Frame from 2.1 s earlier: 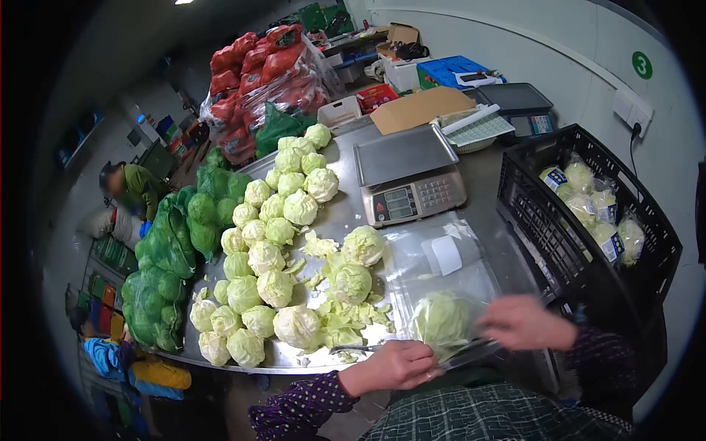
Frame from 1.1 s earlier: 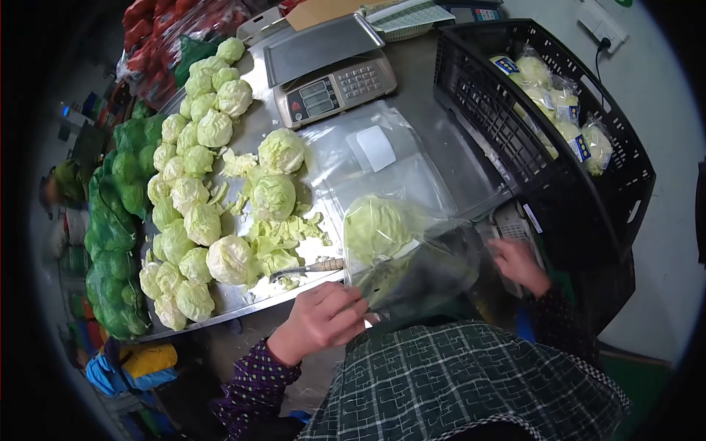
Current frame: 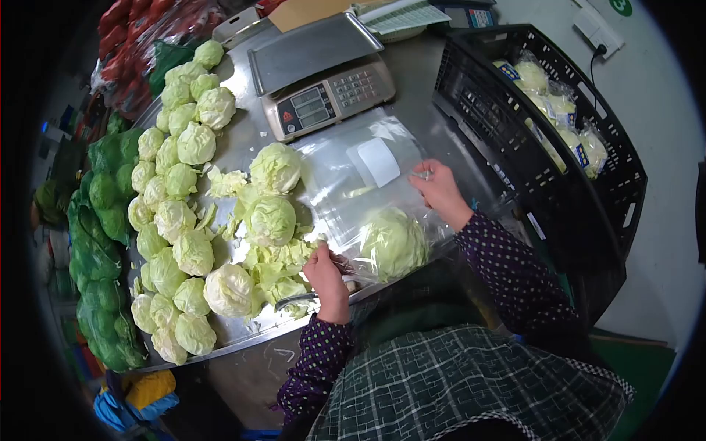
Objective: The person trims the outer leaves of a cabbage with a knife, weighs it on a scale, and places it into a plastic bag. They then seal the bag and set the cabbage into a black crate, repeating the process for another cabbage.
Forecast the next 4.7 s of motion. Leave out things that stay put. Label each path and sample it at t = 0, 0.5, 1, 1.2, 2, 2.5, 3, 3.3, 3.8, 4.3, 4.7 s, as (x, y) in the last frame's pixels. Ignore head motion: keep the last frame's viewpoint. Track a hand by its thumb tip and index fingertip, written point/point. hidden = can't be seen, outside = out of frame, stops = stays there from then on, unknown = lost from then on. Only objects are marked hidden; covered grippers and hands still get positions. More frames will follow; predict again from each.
green cabbage in clear bag: (393, 243) (394, 232) (616, 185) hidden hidden hidden hidden hidden hidden hidden hidden
large whitish cabbage: (229, 290) (229, 290) (229, 290) (229, 290) (229, 291) (294, 230) (466, 226) (452, 239) (445, 236) (456, 247) (443, 256)
clear plastic bag with label: hidden hidden hidden hidden hidden hidden (375, 189) (377, 195) (382, 192) (391, 190) (391, 190)
left hand: (324, 245)/(336, 257) (384, 213)/(381, 206) (504, 203)/(504, 202) (468, 206)/(470, 206) (207, 299)/(215, 294) (231, 273)/(233, 243) (405, 238)/(402, 226) (398, 215)/(399, 209) (406, 234)/(421, 206) (446, 255)/(437, 232) (436, 273)/(426, 248)
right hand: (415, 185)/(416, 178) (438, 217)/(430, 194) (642, 190)/(636, 177) (610, 202)/(600, 203) (297, 284)/(291, 273) (324, 163)/(295, 192) (498, 216)/(482, 203) (485, 214)/(462, 203) (471, 206)/(437, 194) (467, 252)/(454, 212) (456, 278)/(455, 233)

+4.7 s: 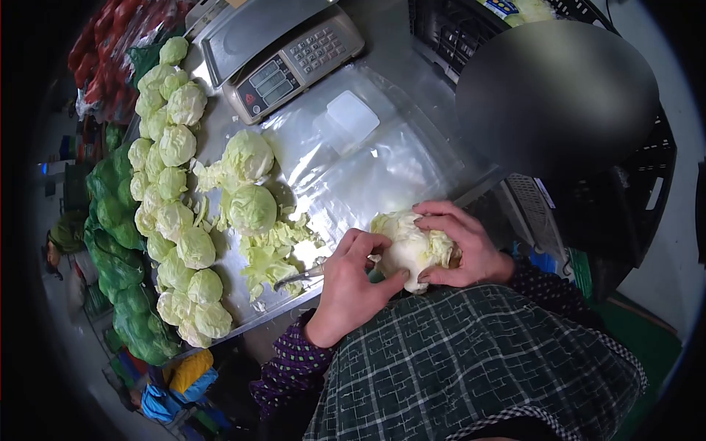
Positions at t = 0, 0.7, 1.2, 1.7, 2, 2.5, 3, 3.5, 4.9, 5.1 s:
large whitish cabbage: (413, 249) (396, 256) (384, 257) (364, 267) (365, 267) (366, 263) (377, 251) (386, 261) (382, 263) (397, 260)
left hand: (401, 273)/(387, 246) (391, 286)/(369, 267) (302, 276)/(288, 258) (366, 288)/(345, 264) (369, 288)/(346, 270) (336, 285)/(315, 283) (385, 269)/(359, 225) (387, 258)/(372, 232) (255, 239)/(243, 234) (296, 234)/(291, 228)
right hand: (425, 277)/(422, 226) (413, 286)/(405, 238) (405, 284)/(397, 236) (389, 290)/(377, 242) (388, 291)/(375, 243) (391, 277)/(383, 234) (389, 232)/(384, 212) (392, 233)/(389, 218) (408, 229)/(394, 221) (416, 221)/(400, 217)

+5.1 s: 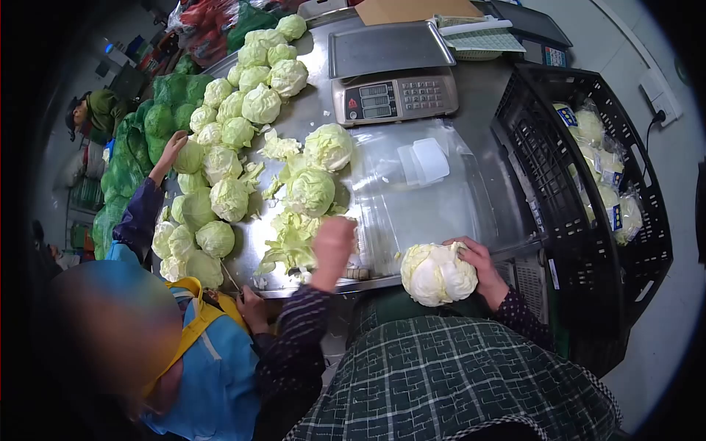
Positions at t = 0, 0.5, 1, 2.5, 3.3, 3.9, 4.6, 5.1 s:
large whitish cabbage: (438, 273) (455, 268) (460, 256) (453, 228) (441, 210) (434, 202) (431, 237) (437, 235)
clear plastic bag with label: (428, 198) (424, 194) (426, 194) (420, 211) (419, 205) (438, 204) (433, 244) (434, 241)
left hand: (347, 228)/(347, 220) (419, 241)/(417, 234) (421, 235)/(427, 226) (440, 262)/(463, 212) (420, 258)/(431, 240) (357, 207)/(347, 212) (403, 300)/(397, 294) (397, 301)/(388, 296)
right hand: (456, 253)/(443, 247) (481, 246)/(464, 242) (489, 229)/(467, 228) (476, 238)/(474, 210) (467, 189)/(470, 187) (515, 142)/(509, 138) (491, 251)/(495, 233) (413, 313)/(422, 301)

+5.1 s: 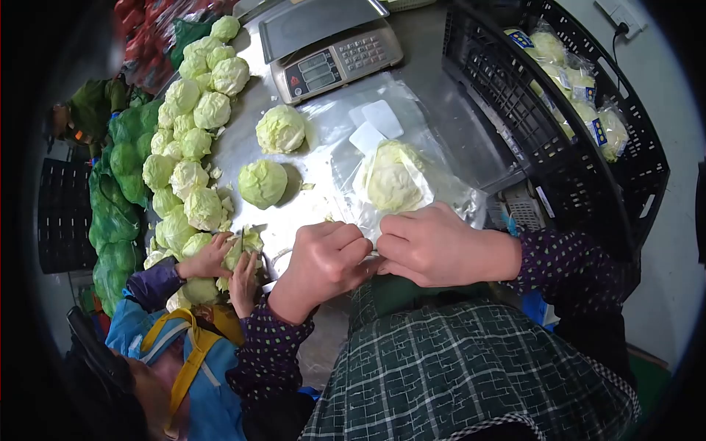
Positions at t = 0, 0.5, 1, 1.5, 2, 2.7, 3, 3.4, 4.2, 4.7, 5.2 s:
large whitish cabbage: (394, 176) (385, 179) (386, 173) (387, 188) (390, 189) (391, 188) (390, 205) (380, 154) (625, 148) hidden hidden
clear plastic bag with label: (400, 187) (387, 188) (388, 177) (383, 172) (382, 171) (384, 172) (389, 193) (381, 158) (625, 149) hidden hidden
clear plastic bag with label: hidden hidden hidden hidden hidden hidden hidden hidden (381, 155) (381, 155) (367, 153)
left hand: (371, 260)/(357, 256) (351, 241)/(337, 230) (362, 216)/(329, 148) (320, 179)/(347, 185) (314, 178)/(345, 192) (321, 170)/(336, 180) (355, 201)/(355, 207) (361, 141)/(358, 139) (409, 195)/(400, 164) (301, 159)/(286, 149) (196, 116)/(177, 124)
right hand: (388, 268)/(395, 252) (533, 263)/(533, 260) (419, 149)/(417, 133) (442, 176)/(437, 176) (421, 126)/(421, 128) (429, 137)/(425, 140) (423, 181)/(414, 171) (463, 126)/(451, 101) (641, 144)/(642, 135) (448, 113)/(444, 104) (312, 126)/(319, 121)

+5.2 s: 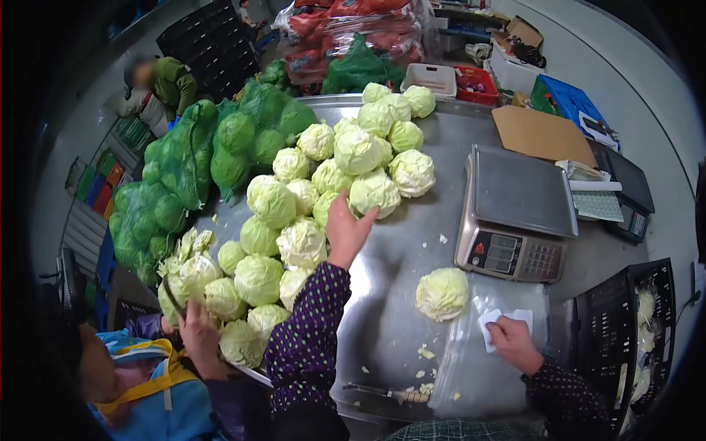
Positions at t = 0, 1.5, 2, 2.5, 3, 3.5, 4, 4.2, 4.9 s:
pale green cabbage: (357, 151) (483, 287) (534, 232) (541, 200) (541, 200) (584, 272) (529, 399) (525, 394) (520, 400)
clear plastic bag with label: (491, 353) hidden (492, 349) (492, 349) (492, 349) (491, 355) (489, 356) (488, 361) (505, 378)
left hand: (376, 209)/(343, 192) (473, 330)/(485, 314) (445, 360)/(445, 351) (503, 360)/(509, 346) (543, 343)/(554, 319) (492, 393)/(501, 366) (495, 386)/(497, 381) (490, 390)/(497, 385) (500, 412)/(532, 383)
right hand: (489, 332)/(494, 328) (528, 282)/(486, 263) (554, 235)/(549, 215) (556, 212)/(572, 196) (561, 186)/(574, 175) (612, 265)/(592, 249) (560, 393)/(544, 381) (552, 387)/(537, 377) (525, 404)/(531, 379)

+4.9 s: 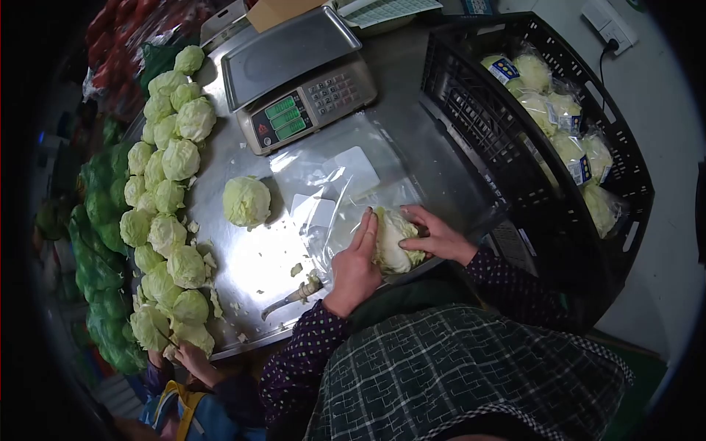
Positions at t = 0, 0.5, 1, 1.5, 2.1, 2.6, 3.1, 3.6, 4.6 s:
pale green cabbage: (395, 240) (366, 252) (337, 270) (331, 276) (372, 296) (376, 305) (373, 283) (364, 270) (518, 200)
clear plastic bag with label: (355, 226) (351, 237) (346, 259) (343, 262) (379, 312) (396, 315) (393, 303) (364, 254) (487, 201)
left hand: (374, 266)/(378, 217) (356, 313)/(368, 299) (317, 316)/(312, 316) (251, 308)/(259, 305) (373, 371)/(374, 369) (366, 369)/(361, 372) (371, 343)/(326, 295) (297, 270)/(313, 265) (431, 199)/(427, 166)
right hand: (403, 242)/(400, 210) (388, 227)/(400, 227) (369, 222)/(391, 226) (364, 232)/(405, 227) (400, 364)/(402, 353) (490, 392)/(491, 380) (452, 270)/(445, 254) (395, 223)/(393, 213) (581, 311)/(625, 248)

